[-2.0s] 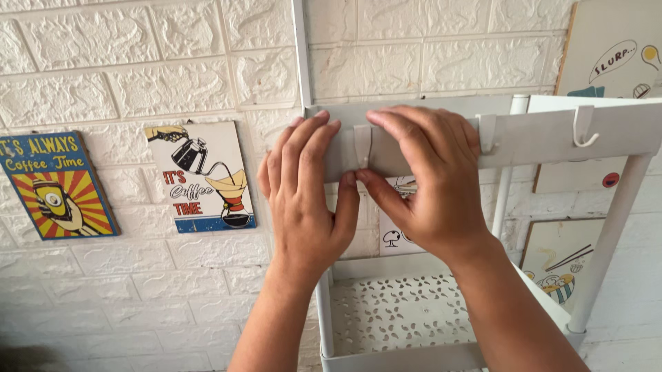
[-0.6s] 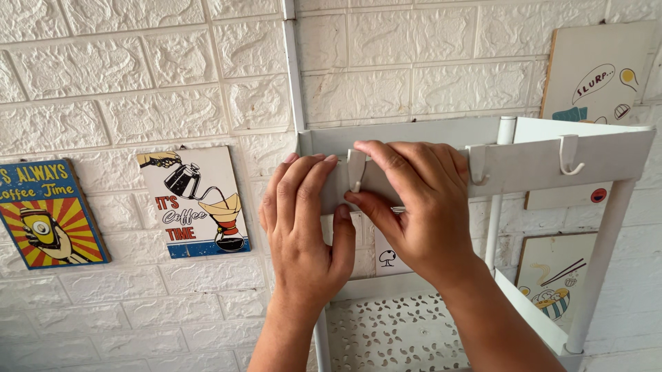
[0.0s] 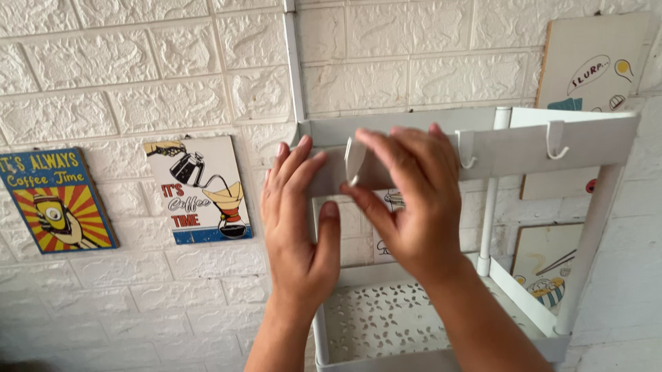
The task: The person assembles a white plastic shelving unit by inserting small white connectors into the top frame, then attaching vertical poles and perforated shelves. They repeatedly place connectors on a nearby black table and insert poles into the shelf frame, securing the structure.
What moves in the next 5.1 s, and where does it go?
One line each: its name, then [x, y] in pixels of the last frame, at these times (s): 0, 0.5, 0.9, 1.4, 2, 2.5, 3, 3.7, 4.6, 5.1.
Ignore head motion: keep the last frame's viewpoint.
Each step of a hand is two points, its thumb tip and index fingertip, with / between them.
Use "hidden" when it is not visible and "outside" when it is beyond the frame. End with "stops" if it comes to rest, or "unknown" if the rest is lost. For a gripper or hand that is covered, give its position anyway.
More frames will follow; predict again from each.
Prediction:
small white plastic hook: [354, 160] [328, 327] outside outside outside outside outside stops
left hand: [326, 203]/[318, 156] [324, 332]/[319, 316] outside outside outside outside outside outside outside/[425, 348] [438, 251]/[430, 220]
right hand: [342, 184]/[364, 134] [325, 356]/[332, 312] outside outside outside outside outside outside [476, 354]/[478, 333] [472, 239]/[483, 213]

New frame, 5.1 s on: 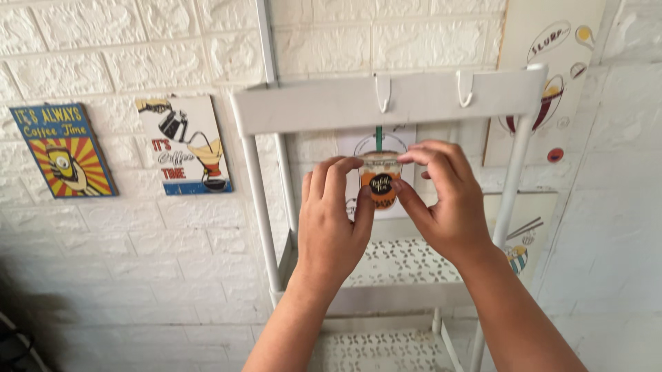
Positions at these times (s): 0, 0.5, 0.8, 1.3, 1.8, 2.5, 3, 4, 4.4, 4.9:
small white plastic hook: [383, 94] [383, 94] [383, 94] [381, 101] [380, 98] [380, 173] [310, 362] outside outside outside
left hand: [365, 190]/[357, 161] [363, 139]/[336, 97] [365, 122]/[340, 80] [360, 125]/[369, 84] [361, 126]/[368, 84] [367, 197]/[364, 176] [309, 371]/[310, 367] outside outside outside
right hand: [395, 181]/[402, 157] [382, 140]/[407, 90] [374, 129]/[395, 81] [376, 123]/[390, 82] [375, 119]/[389, 80] [383, 193]/[395, 155] outside/[326, 365] outside outside outside

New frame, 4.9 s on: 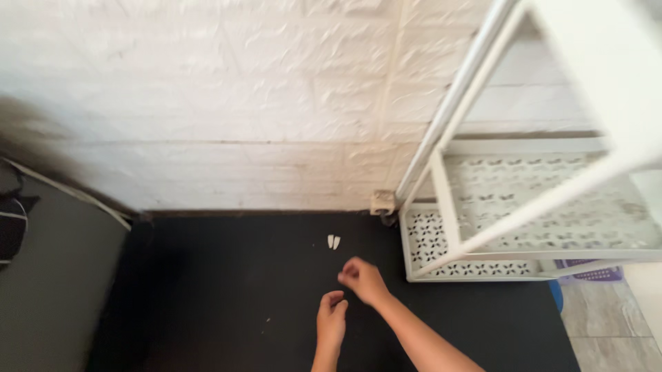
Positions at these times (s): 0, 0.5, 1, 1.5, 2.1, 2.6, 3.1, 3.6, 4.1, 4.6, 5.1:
small white plastic hook: hidden hidden hidden hidden hidden hidden hidden hidden hidden [611, 318] [439, 360]
left hand: [344, 299]/[342, 290] [423, 304]/[423, 291] outside unknown
right hand: [340, 276]/[346, 270] [469, 345]/[468, 331] outside unknown

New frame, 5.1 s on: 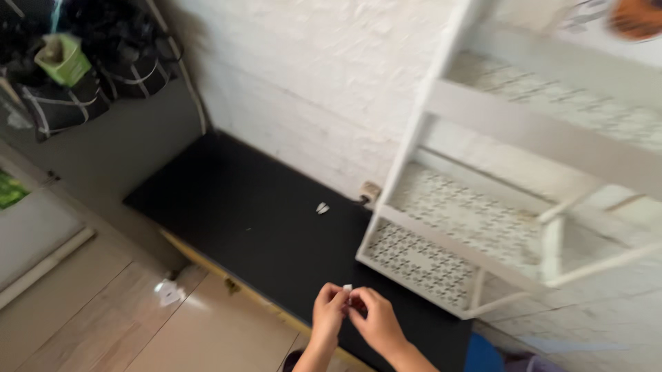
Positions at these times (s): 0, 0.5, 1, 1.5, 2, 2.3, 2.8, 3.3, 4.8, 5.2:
small white plastic hook: [348, 289] [309, 235] [330, 225] [331, 223] [331, 223] [331, 223] hidden hidden hidden hidden
white plastic shelving unit: [507, 170] [507, 170] [507, 170] [507, 170] [507, 170] [507, 170] [507, 170] [507, 170] [507, 170] [619, 121]
left hand: [344, 291]/[345, 295] [309, 249]/[313, 256] [305, 249]/[311, 253] [315, 247]/[321, 249] [373, 238]/[380, 238] [437, 217]/[441, 203] [570, 54]/[593, 9] outside outside outside
right hand: [350, 308]/[352, 300] [310, 240]/[313, 240] [328, 227]/[331, 228] [318, 247]/[319, 244] [373, 246]/[375, 241] [446, 225]/[454, 210] [598, 65]/[628, 26] outside outside outside

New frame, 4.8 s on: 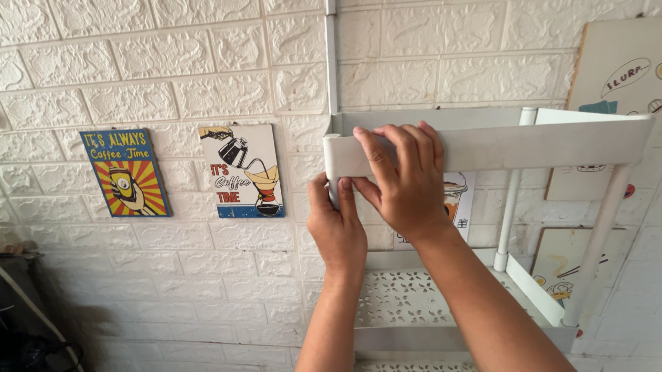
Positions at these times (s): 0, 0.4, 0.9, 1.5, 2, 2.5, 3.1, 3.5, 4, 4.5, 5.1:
white plastic shelving unit: [460, 284] [461, 285] [445, 299] [445, 299] [445, 299] [445, 300] [448, 292] [448, 292] [448, 291] [449, 293] [432, 292]
left hand: [342, 179]/[337, 177] [352, 184]/[327, 173] [383, 227]/[372, 205] [524, 254]/[529, 229] [587, 181]/[576, 153] [554, 162]/[559, 111] [567, 150]/[572, 110] [583, 163]/[572, 128] [604, 186]/[568, 161] [602, 185]/[556, 160] [553, 166]/[579, 105]
right hand: [348, 174]/[360, 130] [350, 168]/[362, 119] [391, 180]/[399, 149] [537, 198]/[560, 181] [590, 171]/outside [583, 160]/[651, 113] [586, 161]/[626, 133] [583, 163]/[613, 137] [577, 168]/[625, 102] [574, 162]/[607, 107] [565, 168]/[566, 181]

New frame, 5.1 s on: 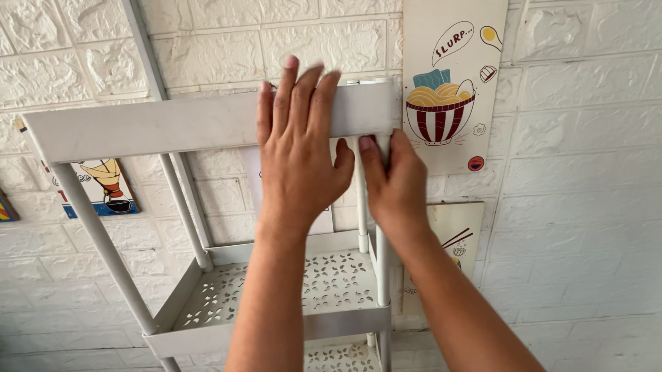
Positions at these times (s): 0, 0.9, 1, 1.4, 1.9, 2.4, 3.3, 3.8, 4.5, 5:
white plastic shelving unit: [274, 274] [274, 275] [275, 277] [276, 278] [273, 290] [273, 290] [264, 302] [286, 306] [292, 326] [320, 317]
left hand: [335, 140]/[329, 73] [366, 126]/[323, 72] [365, 122]/[322, 70] [366, 117]/[325, 63] [327, 188]/[327, 166] [343, 263]/[341, 237] [377, 328]/[359, 279] [396, 285]/[378, 264] [375, 316]/[358, 288] [429, 281]/[425, 257]
right hand: [364, 140]/[374, 153] [368, 129]/[371, 154] [371, 127]/[372, 157] [386, 124]/[380, 160] [396, 158]/[408, 166] [353, 223]/[364, 224] [381, 199]/[391, 185] [380, 202]/[391, 199] [358, 242]/[365, 220] [379, 142]/[389, 130]

